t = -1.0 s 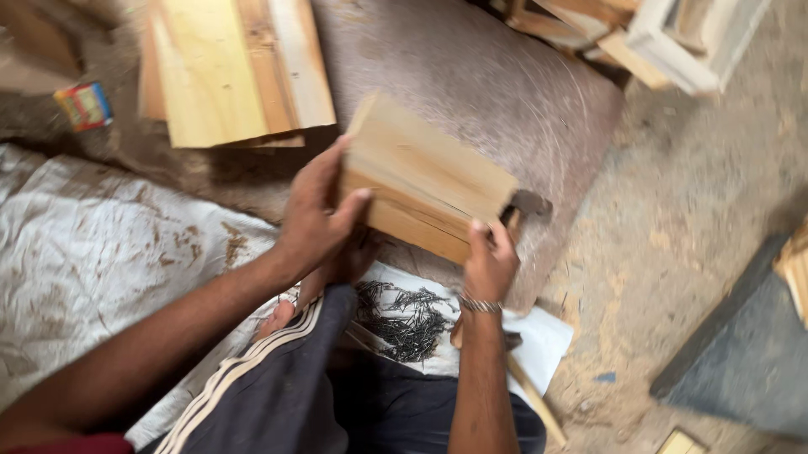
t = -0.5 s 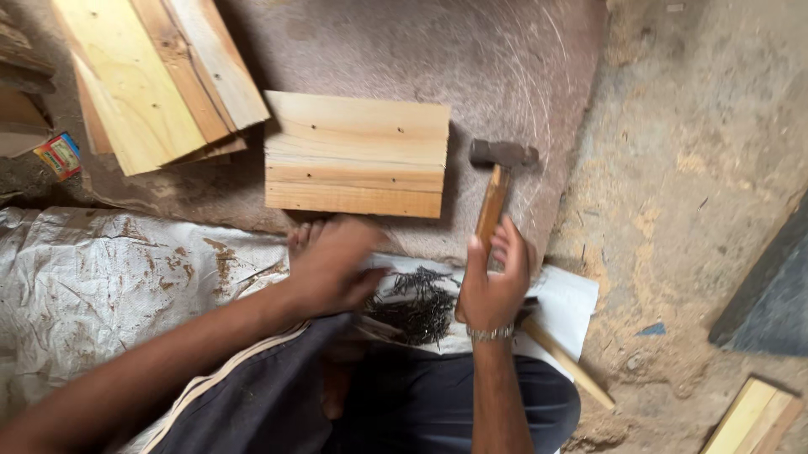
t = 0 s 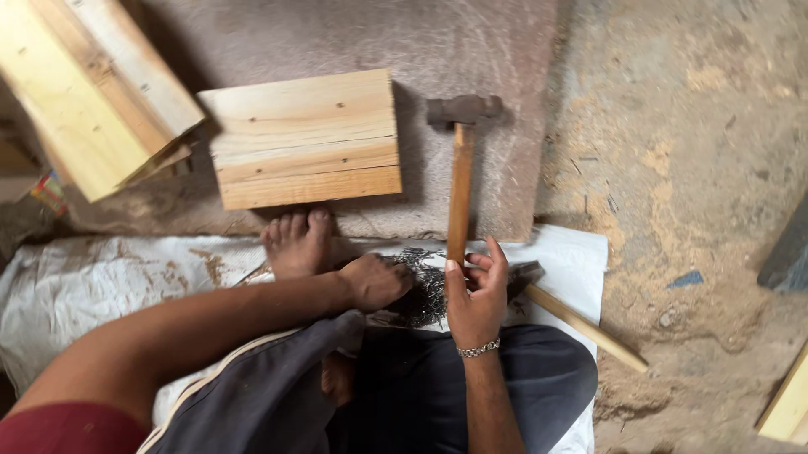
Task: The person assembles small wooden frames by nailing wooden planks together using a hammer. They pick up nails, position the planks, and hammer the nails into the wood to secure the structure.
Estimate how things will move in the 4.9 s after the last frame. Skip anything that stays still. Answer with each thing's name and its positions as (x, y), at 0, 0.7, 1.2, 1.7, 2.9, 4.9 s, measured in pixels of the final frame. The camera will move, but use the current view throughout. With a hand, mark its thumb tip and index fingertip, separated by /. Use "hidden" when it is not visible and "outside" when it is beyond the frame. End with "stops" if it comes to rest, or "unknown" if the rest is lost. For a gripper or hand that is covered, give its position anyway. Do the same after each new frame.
small wooden box frame with plank top: (306, 139) (306, 139) (312, 142) (315, 138) (315, 138) (333, 130)
ball-peen hammer with wooden handle: (461, 179) (461, 168) (461, 168) (461, 168) (458, 157) (384, 120)
small dark nail: hidden hidden (325, 64) (375, 73) (388, 65) (372, 63)
left hand: (395, 294)/(406, 280) (348, 96)/(350, 92) (327, 69)/(329, 58) (364, 79)/(361, 62) (381, 79)/(386, 58) (363, 61)/(338, 1)
right hand: (450, 265)/(490, 239) (379, 140)/(400, 112) (381, 78)/(386, 46) (383, 80)/(388, 70) (452, 219)/(475, 185) (420, 177)/(440, 129)

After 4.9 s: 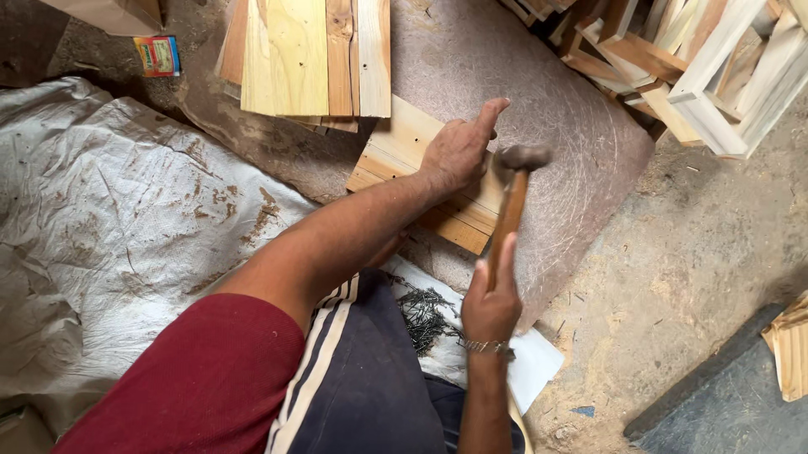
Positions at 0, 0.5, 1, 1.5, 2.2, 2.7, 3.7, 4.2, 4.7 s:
small wooden box frame with plank top: (429, 174) (431, 174) (442, 181) (476, 209) stops
ball-peen hammer with wooden handle: (510, 214) (516, 216) (511, 310) (516, 320) (506, 321) (493, 326) (517, 328) (531, 316) (508, 213)
left hand: (482, 145)/(501, 103) (476, 142)/(499, 103) (451, 152)/(433, 126) (480, 276)/(480, 254) (401, 341)/(403, 328) (434, 282)/(447, 283) (474, 152)/(479, 151) (480, 163)/(489, 156) (480, 163)/(490, 106)
right hand: (494, 259)/(527, 237) (486, 271)/(521, 246) (467, 341)/(509, 328) (480, 339)/(513, 329) (496, 329)/(528, 329) (475, 169)/(478, 160) (493, 355)/(479, 333) (480, 344)/(504, 327) (473, 276)/(512, 246)

